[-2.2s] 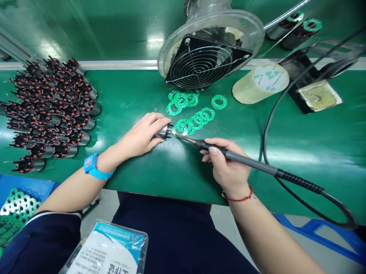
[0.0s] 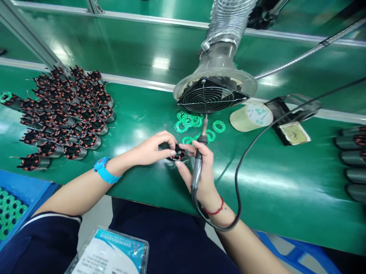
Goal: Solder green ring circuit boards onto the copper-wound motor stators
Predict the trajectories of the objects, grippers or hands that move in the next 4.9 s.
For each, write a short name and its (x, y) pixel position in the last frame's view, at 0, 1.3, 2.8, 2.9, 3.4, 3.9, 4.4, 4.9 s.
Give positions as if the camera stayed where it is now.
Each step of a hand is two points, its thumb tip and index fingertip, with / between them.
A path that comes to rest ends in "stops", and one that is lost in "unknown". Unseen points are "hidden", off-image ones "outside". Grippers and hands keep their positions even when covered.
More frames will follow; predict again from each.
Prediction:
grey corded soldering iron: (198, 161) (188, 145) (199, 156) (196, 155) (188, 151) (196, 162) (233, 174) (188, 159)
green ring circuit board: hidden (181, 142) (177, 150) (175, 150) (177, 146) (173, 148) stops
left hand: (175, 153)/(175, 152) (170, 149)/(178, 139) (177, 156)/(185, 141) (175, 160)/(181, 138) (170, 145)/(168, 147) (167, 140)/(166, 143) stops
right hand: (177, 162)/(190, 143) (180, 147)/(178, 132) (183, 157)/(188, 139) (180, 158)/(182, 138) (169, 154)/(178, 135) (182, 154)/(179, 140) (204, 161)/(195, 153) (173, 156)/(175, 136)

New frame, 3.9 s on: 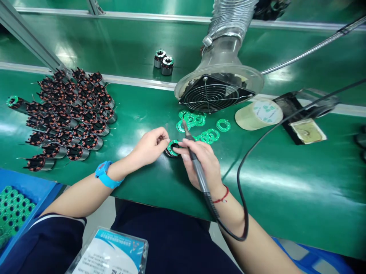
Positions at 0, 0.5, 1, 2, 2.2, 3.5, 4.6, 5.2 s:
grey corded soldering iron: (197, 164) (236, 176) (189, 159) (191, 159) (191, 161) (233, 172) (194, 154) (186, 157)
copper-wound motor stator: (172, 151) (172, 151) (173, 150) (177, 150) (176, 150) (176, 152) (180, 148) (174, 149)
green ring circuit board: (174, 148) (174, 148) (175, 148) (179, 147) (178, 149) (179, 149) (182, 145) (176, 148)
left hand: (168, 141)/(166, 143) (166, 140)/(165, 143) (166, 140)/(166, 143) (172, 144)/(171, 144) (172, 144)/(171, 145) (168, 146)/(168, 147) (170, 145)/(170, 152) (167, 143)/(166, 147)
right hand: (183, 155)/(180, 141) (206, 162)/(196, 154) (174, 156)/(176, 136) (174, 157)/(176, 138) (176, 157)/(175, 141) (209, 159)/(208, 141) (176, 154)/(182, 136) (172, 156)/(173, 139)

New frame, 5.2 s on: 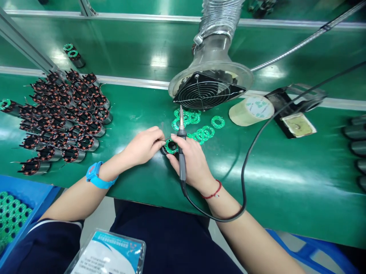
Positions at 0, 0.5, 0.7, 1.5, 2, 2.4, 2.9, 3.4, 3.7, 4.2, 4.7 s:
grey corded soldering iron: (182, 155) (183, 162) (189, 158) (235, 171) (196, 154) (192, 155) (190, 154) (190, 153) (222, 157) (266, 133) (280, 142)
copper-wound motor stator: (170, 148) (166, 146) (168, 144) (170, 146) (172, 145) (170, 145) (173, 146) (176, 144) (176, 145) (150, 73) (109, 65)
green ring circuit board: (172, 146) (168, 144) (170, 141) (172, 142) (173, 142) (172, 142) (176, 145) (180, 143) (180, 144) (151, 67) (107, 59)
left hand: (163, 141)/(162, 146) (163, 139)/(162, 143) (164, 137)/(163, 142) (161, 137)/(161, 142) (162, 138)/(161, 142) (171, 156)/(174, 138) (172, 152)/(181, 140) (173, 151)/(175, 135) (177, 155)/(177, 128) (154, 87)/(145, 76) (137, 78)/(128, 69)
right hand: (168, 154)/(168, 137) (172, 154)/(167, 142) (175, 150)/(174, 135) (200, 155)/(193, 147) (178, 149)/(184, 133) (174, 150)/(181, 133) (170, 152)/(182, 132) (172, 148)/(181, 132) (200, 144)/(210, 128) (260, 119)/(257, 111) (271, 123)/(266, 109)

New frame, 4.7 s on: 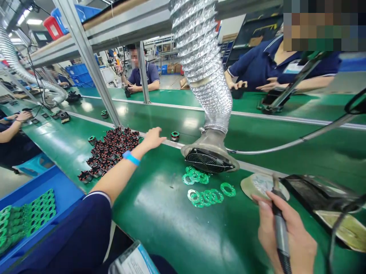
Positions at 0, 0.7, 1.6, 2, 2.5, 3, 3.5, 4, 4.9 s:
grey corded soldering iron: (280, 228) (209, 207) (193, 205) (190, 208) (191, 203) (216, 246) (240, 256) (240, 256) (273, 232)
copper-wound motor stator: hidden (164, 178) (161, 171) (162, 172) (168, 184) (172, 195) (177, 195) stops
copper-wound motor stator: hidden (152, 169) (142, 160) stops
left hand: (164, 139)/(160, 133) (163, 184)/(163, 181) (155, 178)/(159, 164) (162, 175)/(166, 170) (162, 193)/(168, 175) (170, 200)/(181, 194) (176, 203)/(184, 191) stops
right hand: (260, 202)/(264, 190) (199, 207)/(200, 195) (187, 205)/(185, 192) (186, 207)/(180, 194) (183, 203)/(182, 190) (197, 219)/(197, 205) (209, 224)/(205, 220) (209, 225)/(205, 220) (253, 211)/(257, 197)

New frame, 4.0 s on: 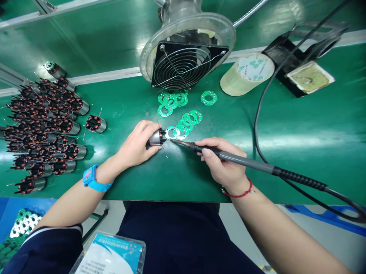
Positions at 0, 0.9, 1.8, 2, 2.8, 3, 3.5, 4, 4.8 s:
grey corded soldering iron: (240, 160) (268, 115) (185, 150) (176, 147) (172, 137) (165, 140) (178, 151) (188, 146) (170, 139)
copper-wound motor stator: (157, 138) (157, 137) (155, 145) (158, 146) (160, 140) (157, 140) (159, 143) (161, 142) (157, 138)
green ring circuit board: (173, 133) (173, 133) hidden hidden (166, 134) (160, 135) (164, 140) (165, 139) (161, 135)
left hand: (160, 146)/(164, 129) (160, 144)/(162, 129) (159, 156)/(160, 136) (152, 143)/(154, 142) (154, 146)/(161, 130) (160, 146)/(163, 133) (166, 148)/(167, 134) (169, 143)/(172, 132) (145, 144)/(146, 148)
right hand: (201, 149)/(195, 146) (245, 105)/(248, 85) (161, 154)/(169, 129) (160, 157)/(162, 135) (163, 141)/(155, 122) (158, 140)/(149, 126) (171, 148)/(160, 132) (172, 144)/(174, 129) (157, 144)/(151, 125)

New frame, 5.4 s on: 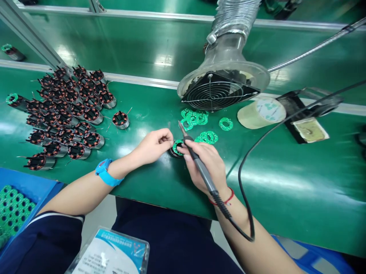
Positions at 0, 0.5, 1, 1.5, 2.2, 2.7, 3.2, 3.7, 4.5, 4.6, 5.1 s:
grey corded soldering iron: (201, 167) (246, 179) (226, 165) (201, 154) (197, 165) (246, 177) (237, 177) (192, 161) (193, 164) (195, 169) (247, 178)
green ring circuit board: (179, 148) (181, 148) (180, 147) (185, 143) (178, 148) stops
left hand: (172, 144)/(169, 145) (168, 144)/(168, 147) (167, 145)/(167, 147) (171, 152)/(171, 149) (173, 143)/(173, 146) (166, 142)/(166, 144) (166, 142)/(166, 144) (170, 142)/(169, 142) (173, 144)/(171, 146) (172, 143)/(170, 146) (168, 142)/(168, 144)
right hand: (185, 156)/(181, 142) (211, 161)/(202, 158) (205, 154)/(212, 134) (182, 154)/(188, 132) (181, 154)/(178, 141) (210, 160)/(204, 151) (206, 159)/(204, 144) (178, 155)/(177, 136) (179, 156)/(175, 141) (181, 156)/(176, 143) (213, 160)/(201, 153)

